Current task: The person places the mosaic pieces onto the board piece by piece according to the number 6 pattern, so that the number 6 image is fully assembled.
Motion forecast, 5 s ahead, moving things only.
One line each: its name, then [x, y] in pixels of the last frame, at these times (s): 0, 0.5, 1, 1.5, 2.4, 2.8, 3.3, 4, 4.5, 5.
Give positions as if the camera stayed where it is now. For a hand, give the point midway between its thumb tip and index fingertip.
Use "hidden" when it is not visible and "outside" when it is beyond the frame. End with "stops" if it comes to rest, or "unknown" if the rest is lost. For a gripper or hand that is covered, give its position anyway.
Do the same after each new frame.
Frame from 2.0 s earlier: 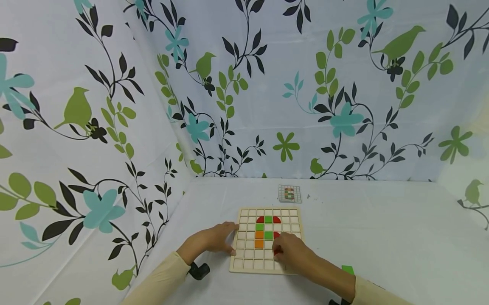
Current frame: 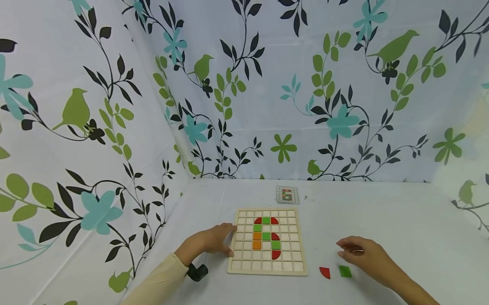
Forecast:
green square tile: [345, 271] [345, 271] [345, 271] [345, 271] [335, 256] [315, 248] [289, 249] [271, 254] [266, 254] [266, 254]
right hand: [332, 249] [342, 268] [342, 270] [342, 270] [331, 258] [311, 250] [285, 250] [268, 256] [263, 256] [262, 258]

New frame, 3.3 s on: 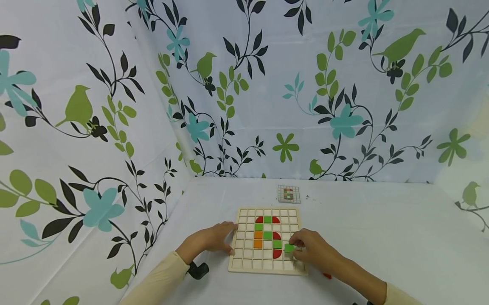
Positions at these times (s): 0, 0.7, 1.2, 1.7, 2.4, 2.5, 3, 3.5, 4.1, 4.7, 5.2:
green square tile: [290, 248] [272, 253] [267, 253] stops
right hand: [286, 249] [269, 255] [264, 255] [263, 256] [262, 250] [267, 245] [305, 236] [325, 266] [322, 271] [321, 272] [318, 270]

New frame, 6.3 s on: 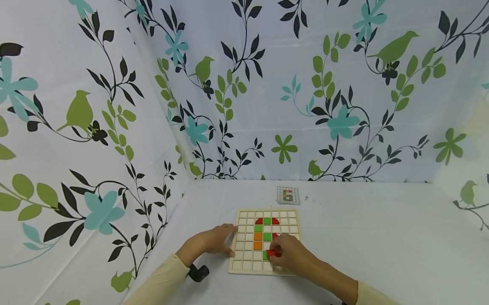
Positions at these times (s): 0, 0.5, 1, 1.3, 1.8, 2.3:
red quarter-circle tile: [271, 252] [261, 257] [258, 256] stops
right hand: [267, 256] [257, 260] [255, 260] [254, 259] stops

